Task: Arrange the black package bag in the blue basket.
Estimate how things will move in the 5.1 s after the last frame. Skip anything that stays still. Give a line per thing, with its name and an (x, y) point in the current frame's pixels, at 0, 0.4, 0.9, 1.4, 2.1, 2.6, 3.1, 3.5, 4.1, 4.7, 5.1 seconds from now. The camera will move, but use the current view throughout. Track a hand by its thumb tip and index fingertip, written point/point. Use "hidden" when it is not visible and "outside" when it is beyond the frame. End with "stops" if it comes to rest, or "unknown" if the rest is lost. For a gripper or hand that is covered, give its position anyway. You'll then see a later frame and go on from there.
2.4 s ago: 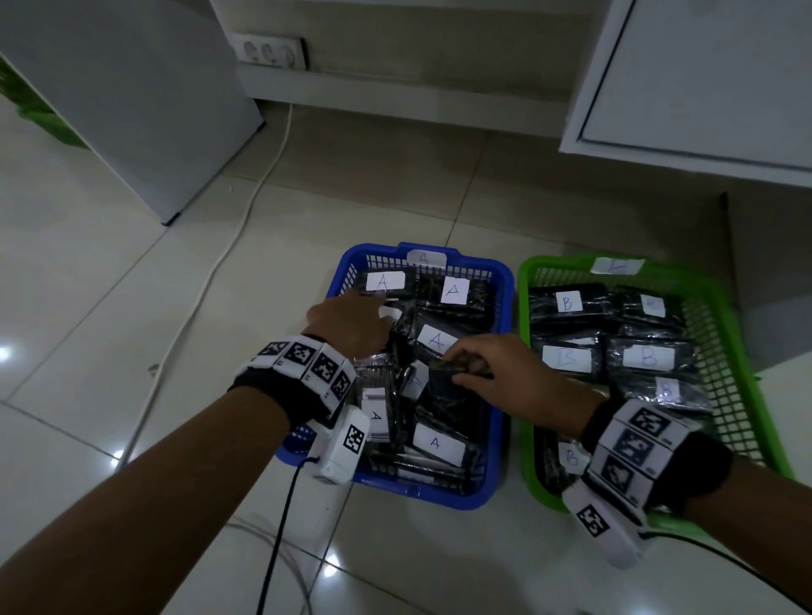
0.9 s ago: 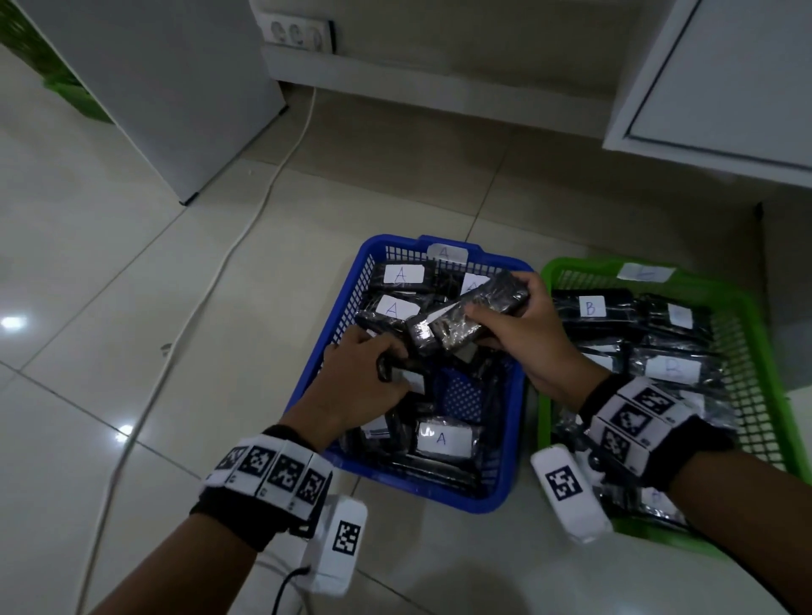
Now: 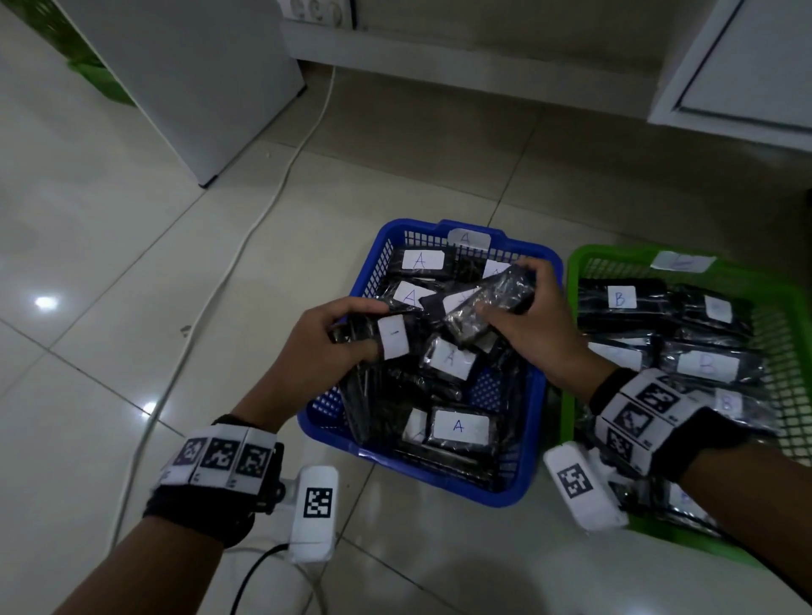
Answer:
large black package labelled A: hidden hidden hidden hidden hidden hidden hidden (406, 415) (449, 385) stops
black package with white label: (480, 304) (466, 317) (471, 331) (489, 307) stops
small black package labelled A: (387, 337) (388, 347) (360, 369) (341, 300) (356, 346) (369, 363) (358, 334) (353, 346) (402, 421) (400, 434) (400, 434)
black package with pink A label: (363, 403) (363, 403) (363, 403) (363, 403) (430, 351) (458, 343) stops
left hand: (378, 348)/(387, 309) (413, 351)/(411, 339) (320, 301)/(326, 330) (308, 287)/(322, 288) (346, 335)/(346, 329) (354, 384)/(372, 310) (348, 346)/(349, 311) (319, 323)/(355, 318) (377, 392)/(405, 387) (386, 411)/(397, 389) (401, 333)/(412, 339)
right hand: (480, 305)/(511, 267) (463, 340)/(457, 319) (468, 320)/(471, 294) (372, 355)/(388, 345) (448, 310)/(459, 316) (409, 389)/(405, 393) (395, 433)/(371, 404) (419, 457)/(396, 409) (458, 422)/(443, 376) (454, 427)/(442, 375) (452, 427)/(439, 374)

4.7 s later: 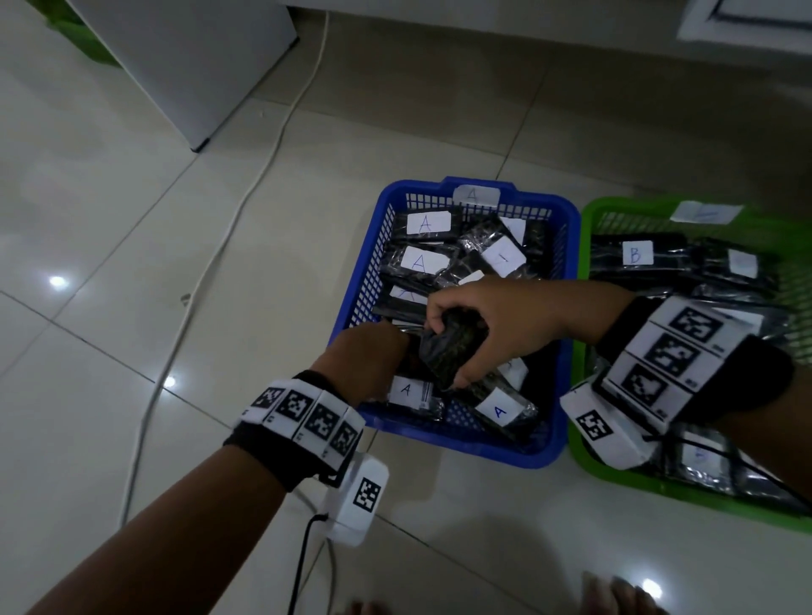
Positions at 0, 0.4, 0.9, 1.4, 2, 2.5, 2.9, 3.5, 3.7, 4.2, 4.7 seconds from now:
large black package labelled A: (450, 345) (451, 346) (444, 373) (433, 379) (406, 355) (403, 359) (427, 382) (455, 410) stops
black package with blue A label: hidden hidden hidden hidden hidden hidden (434, 294) (438, 312) (435, 328) (442, 306) (425, 345)
left hand: (387, 374)/(399, 352) (400, 292)/(411, 299) (430, 352)/(426, 319) (409, 341)/(416, 331) (368, 296)/(374, 294) (367, 304)/(374, 296) (384, 329)/(388, 329) (413, 407)/(422, 384) (414, 418)/(420, 392) (414, 312)/(400, 321) (407, 349)/(416, 323)
right hand: (455, 387)/(443, 334) (453, 386)/(440, 333) (469, 377)/(438, 312) (475, 382)/(473, 351) (471, 385)/(478, 409) (467, 437)/(486, 422) (478, 292)/(481, 306) (479, 311)/(480, 312) (474, 323)/(474, 322) (482, 313)/(482, 315) (459, 317)/(461, 333)

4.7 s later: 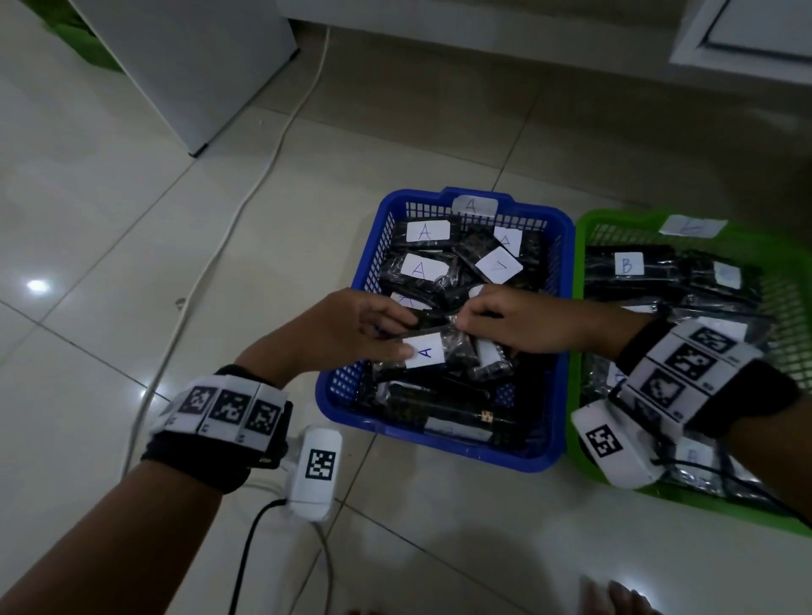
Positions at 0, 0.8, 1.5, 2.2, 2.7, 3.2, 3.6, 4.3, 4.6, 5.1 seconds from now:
large black package labelled A: (454, 416) (454, 416) (454, 416) (438, 389) (422, 402) (435, 323) (485, 239) (492, 242) stops
black package with blue A label: (425, 349) (389, 337) (391, 325) (394, 314) (391, 297) (375, 273) (382, 285) (413, 318) (449, 382) (480, 407)
small black package labelled A: hidden (491, 307) (458, 345) (409, 277) (404, 252) (378, 227) (386, 241) (418, 272) (428, 287) (398, 379)
left hand: (408, 353)/(416, 327) (379, 329)/(395, 320) (450, 339)/(442, 325) (390, 270)/(383, 273) (378, 251)/(384, 241) (352, 234)/(360, 228) (361, 245)/(369, 241) (397, 271)/(401, 264) (407, 287)/(411, 281) (392, 355)/(394, 356)
right hand: (459, 322)/(461, 337) (481, 293)/(467, 263) (445, 347)/(446, 318) (460, 405)/(478, 392) (445, 430)/(453, 402) (460, 350)/(469, 330) (487, 243)/(488, 243) (429, 304)/(449, 297) (461, 371)/(463, 357) (483, 400)/(506, 390)

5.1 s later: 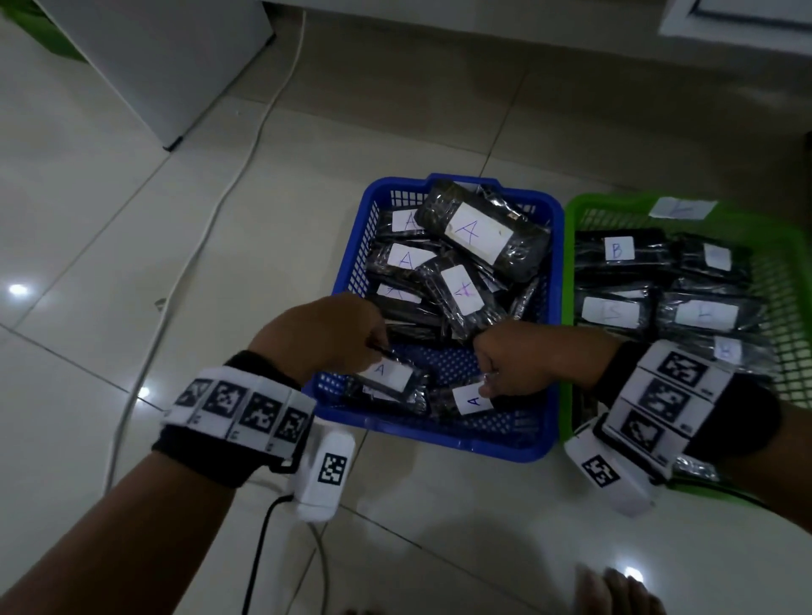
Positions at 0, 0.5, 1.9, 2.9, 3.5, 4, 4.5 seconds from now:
black package with blue A label: (472, 399) (478, 407) (482, 388) (418, 277) (413, 275) stops
black package labelled A: hidden hidden (506, 324) (469, 400) (463, 400) stops
left hand: (380, 350)/(383, 351) (424, 355)/(441, 340) (459, 402)/(467, 376) (387, 294)/(405, 281) (384, 290)/(401, 277) stops
right hand: (474, 392)/(497, 381) (525, 363)/(512, 362) (500, 287)/(509, 303) (447, 386)/(468, 379) (445, 390)/(455, 364) (484, 412)/(465, 378) (477, 392)/(468, 381)

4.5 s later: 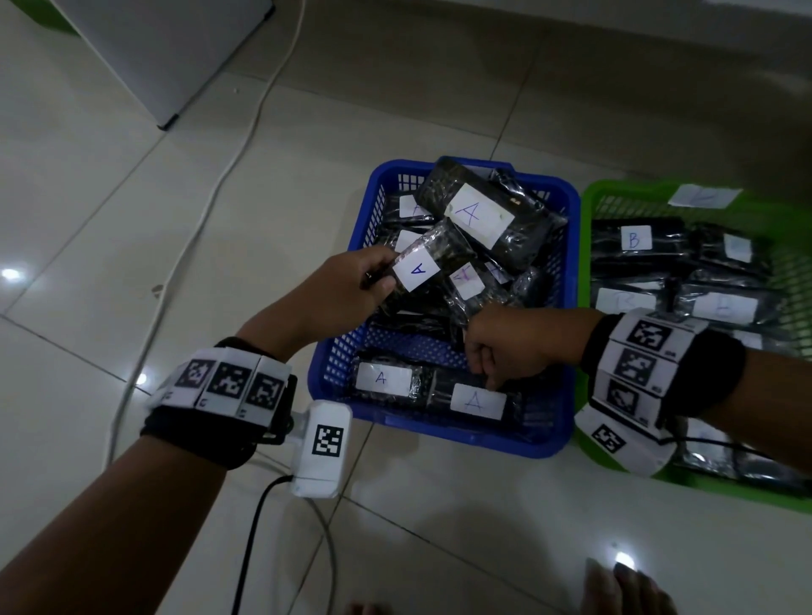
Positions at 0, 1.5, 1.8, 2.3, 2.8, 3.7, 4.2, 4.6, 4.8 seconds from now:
black package with pink A label: (467, 281) (457, 272) (440, 277) (422, 304) (399, 380) stops
black package with blue A label: (421, 264) (485, 395) (485, 395) (485, 395) (485, 395) (485, 395) (485, 395) hidden hidden
black package labelled A: (476, 401) (494, 332) stops
black package labelled A: hidden hidden hidden hidden hidden (478, 291) (488, 369) (489, 409) (489, 406)
left hand: (391, 279)/(407, 270) (458, 362)/(465, 357) (443, 289)/(423, 287) (408, 299)/(415, 300) (399, 364)/(412, 328) (466, 263)/(470, 305) (477, 357)/(490, 346) (489, 403)/(485, 387) (489, 398)/(483, 370)
right hand: (488, 386)/(479, 374) (463, 292)/(480, 271) (452, 310)/(469, 293) (496, 347)/(474, 307) (485, 339)/(497, 313) (496, 300)/(489, 278) (504, 261)/(506, 232) (489, 273)/(493, 209) (484, 261)/(491, 210)

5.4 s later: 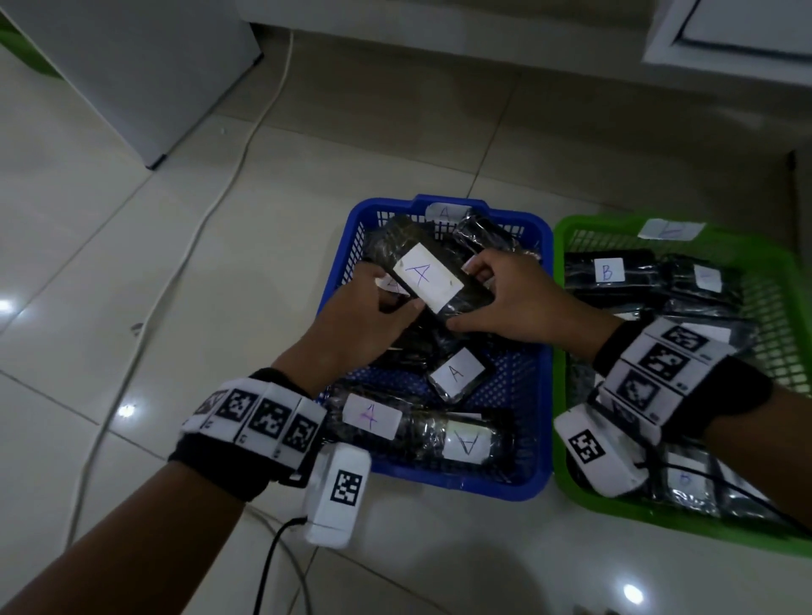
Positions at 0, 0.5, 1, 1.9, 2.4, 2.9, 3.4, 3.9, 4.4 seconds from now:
large black package labelled A: (428, 276) (373, 268) (348, 257) (409, 353) (421, 356) (457, 378) (451, 382) stops
black package labelled A: (457, 374) (457, 374) (440, 373) (455, 329) (450, 299) (453, 282) (454, 283) (468, 311) (465, 318)
left hand: (422, 301)/(393, 273) (360, 251)/(323, 223) (325, 254)/(323, 229) (392, 339)/(410, 316) (406, 343)/(417, 317) (440, 373)/(438, 341) (366, 340)/(381, 322) (370, 353)/(392, 305) (375, 345)/(374, 303)
right hand: (447, 328)/(460, 274) (463, 302)/(455, 276) (477, 401)/(423, 365) (484, 370)/(442, 331) (473, 327)/(425, 289) (458, 313)/(420, 271) (467, 319)/(429, 270) (482, 356)/(436, 316) (480, 357)/(431, 325)

